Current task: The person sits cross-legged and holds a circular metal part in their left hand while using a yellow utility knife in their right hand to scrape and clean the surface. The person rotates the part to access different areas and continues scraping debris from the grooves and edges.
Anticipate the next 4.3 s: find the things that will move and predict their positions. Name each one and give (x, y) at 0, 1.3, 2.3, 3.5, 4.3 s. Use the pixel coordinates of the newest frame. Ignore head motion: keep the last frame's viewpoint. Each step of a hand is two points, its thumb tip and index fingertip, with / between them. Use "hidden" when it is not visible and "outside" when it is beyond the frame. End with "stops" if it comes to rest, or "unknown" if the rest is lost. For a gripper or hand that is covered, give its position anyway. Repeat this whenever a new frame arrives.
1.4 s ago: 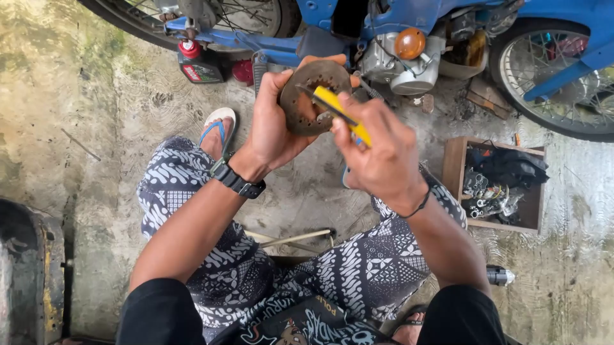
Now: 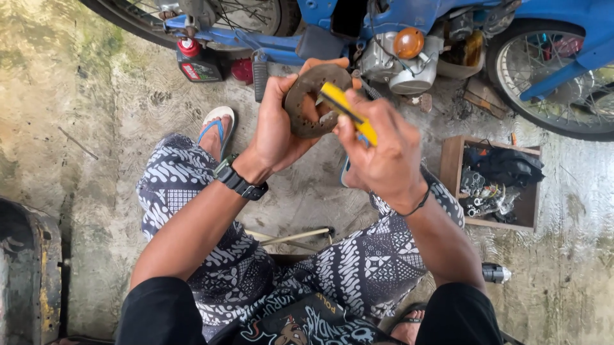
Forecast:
round rusty metal clutch plate: (319, 101) (330, 105) (339, 120) stops
yellow utility knife: (346, 111) (351, 120) (344, 138) stops
left hand: (298, 76)/(344, 67) (328, 103)/(351, 65) (330, 124)/(354, 89) (326, 117)/(352, 83) (325, 118)/(352, 85)
right hand: (344, 115)/(351, 102) (340, 117)/(352, 112) (333, 133)/(354, 132) (332, 125)/(349, 132) (329, 126)/(347, 130)

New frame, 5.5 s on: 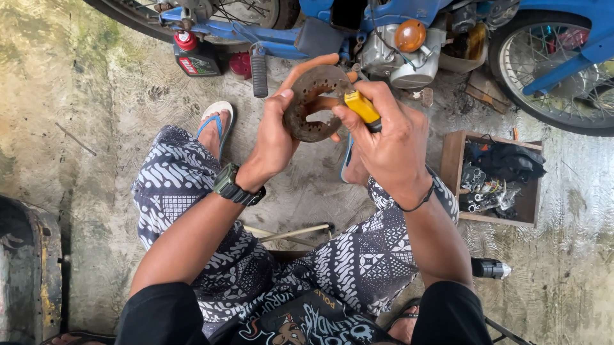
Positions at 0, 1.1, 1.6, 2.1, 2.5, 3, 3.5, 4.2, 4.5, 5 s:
round rusty metal clutch plate: (318, 103) (297, 98) (287, 89) (289, 82) (283, 80) (283, 82) (280, 74) (263, 75) stops
yellow utility knife: (363, 108) (335, 148) (355, 109) (365, 140) (362, 114) (350, 108) (342, 97) (327, 107) (330, 109) (338, 111)
left hand: (295, 87)/(334, 61) (265, 89)/(298, 55) (251, 78)/(287, 42) (254, 77)/(286, 36) (239, 61)/(288, 35) (249, 71)/(292, 40) (240, 55)/(286, 26) (221, 60)/(264, 31) (220, 59)/(260, 33) (218, 64)/(258, 36)
right hand: (338, 109)/(356, 91) (351, 69)/(321, 76) (366, 70)/(333, 89) (368, 80)/(358, 92) (340, 101)/(342, 106) (332, 98)/(335, 94) (319, 88)/(326, 86) (297, 94)/(303, 98) stops

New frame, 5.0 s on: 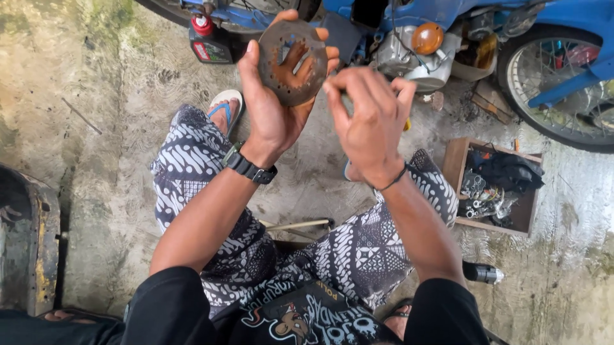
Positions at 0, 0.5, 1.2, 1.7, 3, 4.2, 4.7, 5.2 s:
yellow utility knife: (363, 103) (361, 107) (360, 103) (355, 106) (334, 111) (354, 110) (362, 108) (358, 105)
left hand: (253, 46)/(294, 21) (251, 50)/(291, 21) (249, 49)/(287, 20) (246, 52)/(285, 24) (246, 49)/(285, 19) (243, 57)/(281, 25) (248, 57)/(285, 27) (244, 55)/(290, 29)
right hand: (328, 80)/(328, 89) (319, 87)/(326, 95) (319, 80)/(325, 90) (317, 82)/(322, 95) (309, 97)/(316, 107) (319, 85)/(327, 102) (324, 83)/(331, 100) (327, 80)/(333, 98)

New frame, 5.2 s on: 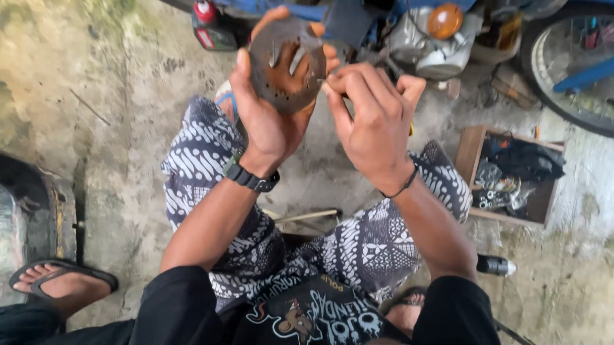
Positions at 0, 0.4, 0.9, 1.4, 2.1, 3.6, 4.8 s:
yellow utility knife: (365, 105) (365, 111) (365, 111) (363, 113) (358, 118) (330, 127) (330, 132)
left hand: (243, 57)/(291, 26) (241, 54)/(282, 21) (242, 60)/(279, 23) (242, 58)/(279, 23) (243, 62)/(280, 25) (245, 61)/(278, 24) (251, 66)/(280, 27)
right hand: (332, 78)/(338, 98) (320, 90)/(331, 102) (326, 86)/(334, 102) (327, 88)/(336, 105) (322, 94)/(331, 108) (307, 113)/(316, 121) (303, 119)/(315, 123)

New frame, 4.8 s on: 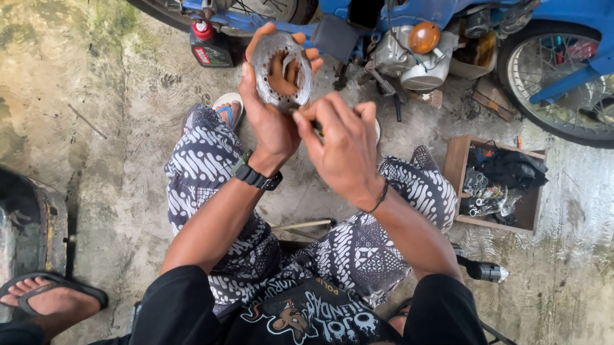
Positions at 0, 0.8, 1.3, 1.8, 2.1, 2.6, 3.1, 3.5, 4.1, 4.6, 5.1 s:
round rusty metal clutch plate: (281, 73) (300, 73) (313, 75) (301, 68) (307, 72) (305, 74) (302, 74) (305, 78) (300, 77) stops
yellow utility knife: (319, 127) (346, 145) (368, 132) (369, 127) (374, 104) (362, 100) (360, 104) (362, 102) (347, 115) stops
left hand: (245, 66)/(271, 31) (263, 83)/(279, 36) (261, 74)/(307, 26) (256, 54)/(302, 22) (270, 58)/(308, 32) (269, 56)/(309, 34) (266, 57)/(309, 34) (271, 59)/(311, 37) (269, 59)/(306, 37) stops
right hand: (294, 116)/(306, 120) (308, 113)/(312, 100) (338, 94)/(344, 112) (372, 87)/(365, 89) (356, 92)/(354, 101) (351, 99)/(356, 92) (343, 96)/(349, 96) (342, 89)/(349, 95) (330, 103)/(336, 111) (325, 106)/(336, 114) (329, 102)/(337, 108)

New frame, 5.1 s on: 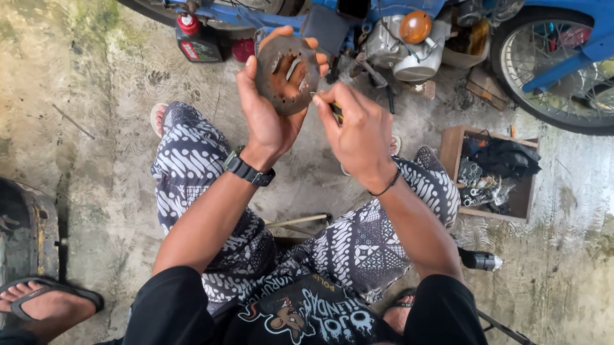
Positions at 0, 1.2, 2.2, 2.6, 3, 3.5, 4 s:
yellow utility knife: (336, 111) (326, 114) (324, 121) (328, 112) (320, 124) (327, 119) (333, 113)
right hand: (318, 99)/(327, 105) (307, 103)/(319, 108) (303, 106)/(315, 114) (309, 101)/(320, 107) (299, 111)/(308, 118) (304, 106)/(318, 116) (310, 100)/(323, 110)

